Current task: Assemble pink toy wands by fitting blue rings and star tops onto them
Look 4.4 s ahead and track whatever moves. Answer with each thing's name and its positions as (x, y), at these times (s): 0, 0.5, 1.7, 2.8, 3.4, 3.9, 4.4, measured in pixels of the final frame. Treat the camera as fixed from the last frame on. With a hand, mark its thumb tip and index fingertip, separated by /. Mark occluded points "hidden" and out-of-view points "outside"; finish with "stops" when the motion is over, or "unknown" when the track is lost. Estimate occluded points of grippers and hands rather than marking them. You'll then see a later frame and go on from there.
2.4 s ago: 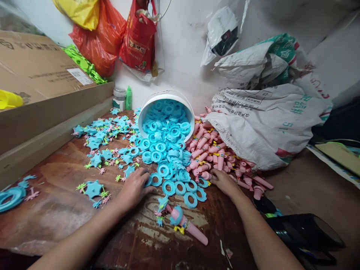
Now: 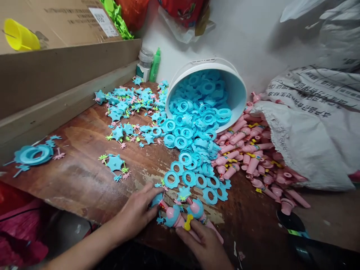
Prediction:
pink wand handle: (183, 224) (189, 225) (197, 213) stops
blue ring: (173, 215) (179, 217) (190, 206) stops
blue star top: (157, 199) (160, 198) (177, 193) stops
pink wand handle: hidden hidden (252, 188) (173, 215) (183, 233) (177, 226) (193, 240)
blue ring: hidden hidden (157, 169) (164, 200) (173, 222) (169, 217) (183, 231)
blue star top: (115, 163) (115, 163) (115, 163) (121, 170) (154, 199) (155, 199) (162, 213)
left hand: (155, 204)/(167, 191) (157, 201)/(164, 182) (160, 160)/(158, 152) (121, 170)/(127, 158) (154, 205)/(163, 189) (154, 206)/(166, 190) (154, 201)/(161, 181)
right hand: (176, 225)/(174, 232) (184, 231)/(179, 212) (245, 181)/(242, 177) (167, 207)/(163, 216) (176, 232)/(169, 217) (175, 230)/(171, 228) (196, 232)/(188, 221)

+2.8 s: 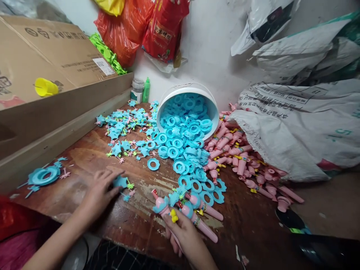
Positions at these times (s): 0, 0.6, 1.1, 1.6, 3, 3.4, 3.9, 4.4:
pink wand handle: (169, 219) (180, 235) (175, 230) (191, 242) hidden hidden hidden hidden
blue ring: (161, 205) (171, 226) (167, 223) (181, 235) hidden hidden hidden hidden
blue star top: (120, 182) (153, 208) (154, 208) (161, 221) hidden hidden hidden hidden
blue ring: hidden hidden hidden hidden (205, 207) (194, 198) (175, 192) (174, 194)
left hand: (121, 182)/(125, 171) (152, 213)/(160, 196) (152, 214)/(163, 197) (151, 206)/(157, 188) (181, 185)/(186, 173) (200, 215)/(207, 211) (170, 172)/(176, 169) (152, 157)/(159, 148)
right hand: (162, 210)/(162, 223) (173, 235)/(168, 224) (173, 234)/(170, 234) (193, 235)/(185, 225) unknown

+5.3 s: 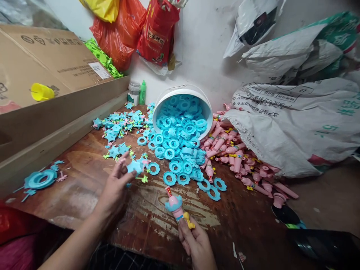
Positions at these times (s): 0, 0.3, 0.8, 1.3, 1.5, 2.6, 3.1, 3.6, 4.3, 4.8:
pink wand handle: (180, 217) (176, 228) (176, 229) (171, 218) (167, 212) (184, 212) stops
blue ring: (174, 204) (166, 218) (167, 219) (161, 210) (159, 206) (175, 203) stops
blue star top: (136, 167) (154, 203) (153, 204) (153, 203) (153, 203) (162, 189) stops
pink wand handle: hidden hidden hidden hidden hidden (243, 194) (160, 214) (151, 236) (167, 227) (167, 222)
blue ring: hidden hidden hidden hidden hidden (146, 180) (136, 164) (143, 217) (158, 218) (158, 213)
blue star top: hidden hidden hidden hidden hidden hidden (132, 183) (132, 183) (143, 204) (139, 194)
left hand: (136, 171)/(129, 152) (153, 210)/(163, 194) (151, 209)/(159, 192) (152, 207)/(159, 191) (150, 207)/(159, 189) (148, 184)/(153, 171) (140, 168)/(140, 153) (143, 205)/(149, 183) (142, 210)/(151, 195) (143, 201)/(147, 190)
right hand: (180, 218)/(174, 221) (173, 231)/(171, 216) (174, 232)/(171, 218) (171, 220)/(169, 220) (170, 212)/(166, 216) (240, 186)/(242, 189) (160, 213)/(157, 200) (157, 220)/(147, 239) (169, 232)/(164, 221) (171, 231)/(165, 217)

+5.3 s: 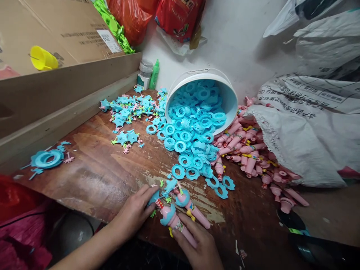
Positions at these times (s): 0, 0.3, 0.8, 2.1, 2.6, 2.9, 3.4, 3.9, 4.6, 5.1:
pink wand handle: (177, 224) (177, 218) (188, 218) hidden (204, 218) (204, 218) (204, 218) (204, 218) (204, 218) hidden
blue ring: (168, 215) (169, 211) (178, 210) hidden (193, 205) stops
blue star top: (154, 198) (154, 197) (163, 194) hidden (181, 192) stops
pink wand handle: hidden hidden hidden (192, 209) (164, 209) (174, 205) (178, 209) (180, 220) (178, 222) (176, 210)
blue ring: hidden hidden hidden (187, 194) (156, 196) (165, 193) (170, 199) (171, 210) (169, 213) (166, 205)
blue star top: hidden hidden hidden (139, 137) (135, 137) (146, 159) (149, 176) (158, 196) (157, 196) (155, 193)
left hand: (153, 201)/(162, 189) (154, 202)/(164, 190) (161, 196)/(170, 182) (194, 187)/(191, 171) (134, 137)/(136, 131) (140, 160)/(145, 154) (142, 170)/(147, 160) (151, 202)/(165, 187) (153, 201)/(167, 190) (153, 201)/(167, 186)
right hand: (174, 230)/(171, 214) (173, 222)/(168, 213) (182, 226)/(181, 208) (188, 214)/(184, 195) (165, 208)/(158, 218) (172, 208)/(165, 197) (174, 212)/(170, 205) (177, 220)/(172, 212) (175, 225)/(171, 211) (174, 218)/(174, 211)

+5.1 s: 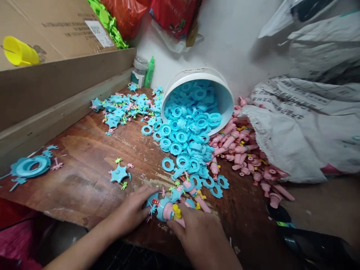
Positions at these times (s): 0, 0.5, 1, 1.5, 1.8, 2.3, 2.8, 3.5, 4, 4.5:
pink wand handle: (173, 214) (199, 214) hidden hidden hidden hidden hidden hidden hidden hidden
blue ring: (164, 209) (190, 204) hidden hidden hidden hidden hidden hidden hidden hidden
blue star top: (152, 200) (184, 196) hidden hidden hidden hidden hidden hidden hidden hidden
blue star top: (119, 174) (119, 174) (119, 174) (119, 174) (119, 174) (119, 174) (119, 174) (154, 192) stops
pink wand handle: hidden hidden hidden hidden hidden (185, 194) (163, 220) (177, 209) (173, 213) (167, 206)
blue ring: (168, 164) (168, 164) (168, 164) (168, 169) (165, 175) (164, 173) (159, 204) (170, 201) (165, 206) (161, 201)
left hand: (150, 206)/(164, 190) (164, 188)/(171, 178) (172, 172)/(171, 147) (172, 172)/(176, 156) (168, 178)/(171, 165) (161, 168)/(163, 157) (165, 198)/(165, 176) (157, 197)/(163, 182) (151, 197)/(161, 181) (151, 195)/(162, 180)
right hand: (172, 223)/(172, 215) (196, 220)/(196, 198) unknown

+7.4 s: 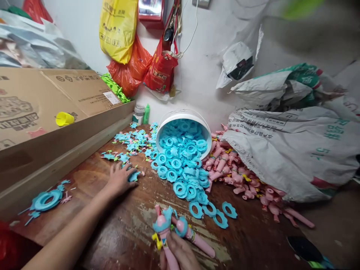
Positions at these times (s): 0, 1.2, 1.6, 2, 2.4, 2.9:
pink wand handle: hidden (181, 261) (180, 258) (180, 259) (178, 261) (172, 243)
blue ring: hidden (171, 249) (170, 247) (170, 249) (169, 250) (164, 238)
blue star top: (133, 176) (157, 227) (155, 227) (156, 230) (156, 231) (159, 232)
left hand: (136, 181)/(137, 170) (152, 235)/(161, 216) (152, 235)/(163, 219) (153, 238)/(166, 220) (155, 237)/(166, 219) (155, 236)/(167, 224)

